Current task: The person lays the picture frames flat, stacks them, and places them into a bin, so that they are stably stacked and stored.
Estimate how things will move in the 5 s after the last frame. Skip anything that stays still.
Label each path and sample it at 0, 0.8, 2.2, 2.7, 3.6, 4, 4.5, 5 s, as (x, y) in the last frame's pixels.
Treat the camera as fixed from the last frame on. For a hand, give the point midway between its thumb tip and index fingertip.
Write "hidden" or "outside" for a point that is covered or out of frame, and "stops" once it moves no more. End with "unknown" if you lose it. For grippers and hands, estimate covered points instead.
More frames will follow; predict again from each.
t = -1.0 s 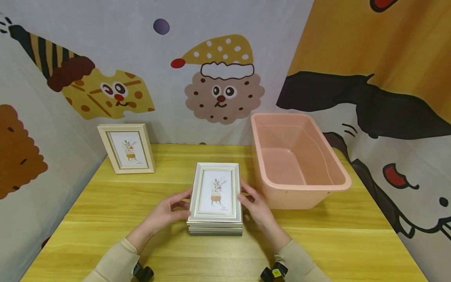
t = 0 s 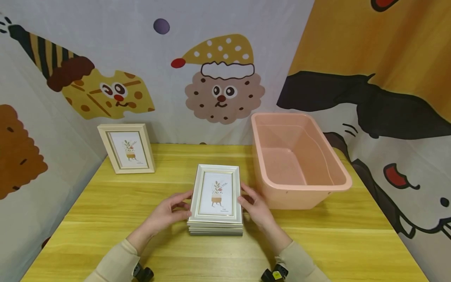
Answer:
light wooden picture frame: (128, 149) (128, 149) (128, 149) (127, 149) (136, 155) (139, 156) (141, 154) (153, 156)
left hand: (193, 203) (183, 196) (109, 159) (111, 153) (114, 159) (117, 158) (117, 155) (125, 154)
right hand: (241, 191) (239, 188) (227, 191) (228, 191) (213, 188) (199, 179) (196, 171) (197, 166)

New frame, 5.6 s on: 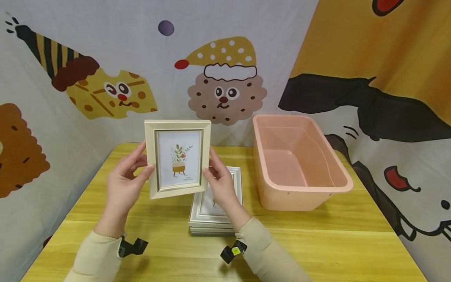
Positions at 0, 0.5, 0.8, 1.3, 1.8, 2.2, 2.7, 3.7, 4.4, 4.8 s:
light wooden picture frame: (178, 158) (190, 160) (200, 162) (210, 165) (214, 160) (213, 156) (211, 155) (209, 157) (211, 167) (213, 175)
left hand: (149, 156) (162, 157) (160, 154) (169, 155) (179, 163) (185, 171) (188, 174) (184, 171) (182, 179) (187, 186)
right hand: (207, 158) (216, 158) (223, 160) (228, 164) (229, 163) (229, 161) (229, 161) (232, 163) (236, 173) (239, 180)

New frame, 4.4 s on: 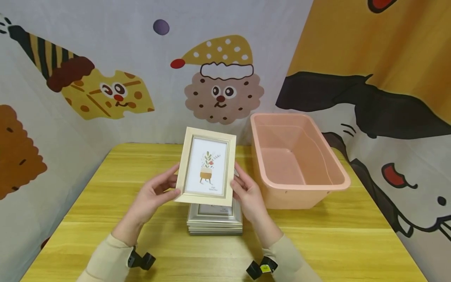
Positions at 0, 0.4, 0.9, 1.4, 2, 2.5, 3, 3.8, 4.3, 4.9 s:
light wooden picture frame: (208, 167) (211, 175) (214, 181) (215, 185) stops
left hand: (180, 179) (184, 186) (188, 192) (190, 196) (192, 197) (192, 197) (194, 198) (194, 194) stops
right hand: (234, 172) (236, 179) (239, 185) (240, 187) (239, 190) stops

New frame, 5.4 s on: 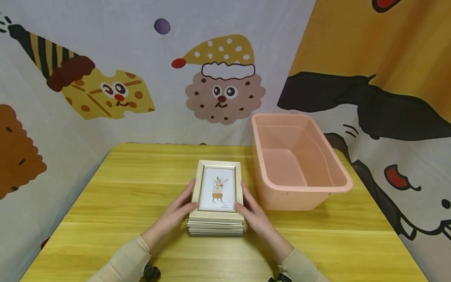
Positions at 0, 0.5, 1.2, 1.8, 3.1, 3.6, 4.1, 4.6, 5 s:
light wooden picture frame: (218, 188) (218, 188) (218, 188) (209, 172) (235, 136) (263, 129) (289, 124) (305, 125) (303, 131)
stack of picture frames: (216, 230) (216, 230) (216, 231) (209, 217) (236, 186) (264, 177) (291, 170) (306, 168) (306, 173)
left hand: (196, 190) (197, 192) (197, 193) (185, 177) (210, 137) (237, 129) (266, 123) (284, 123) (284, 130)

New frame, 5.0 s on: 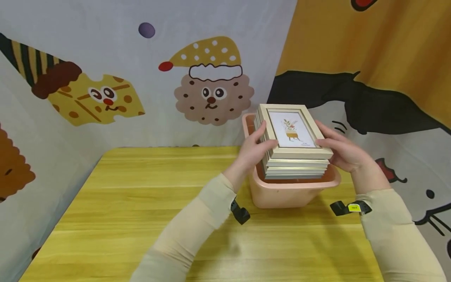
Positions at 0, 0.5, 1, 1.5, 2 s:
right hand: (314, 129) (311, 133) stops

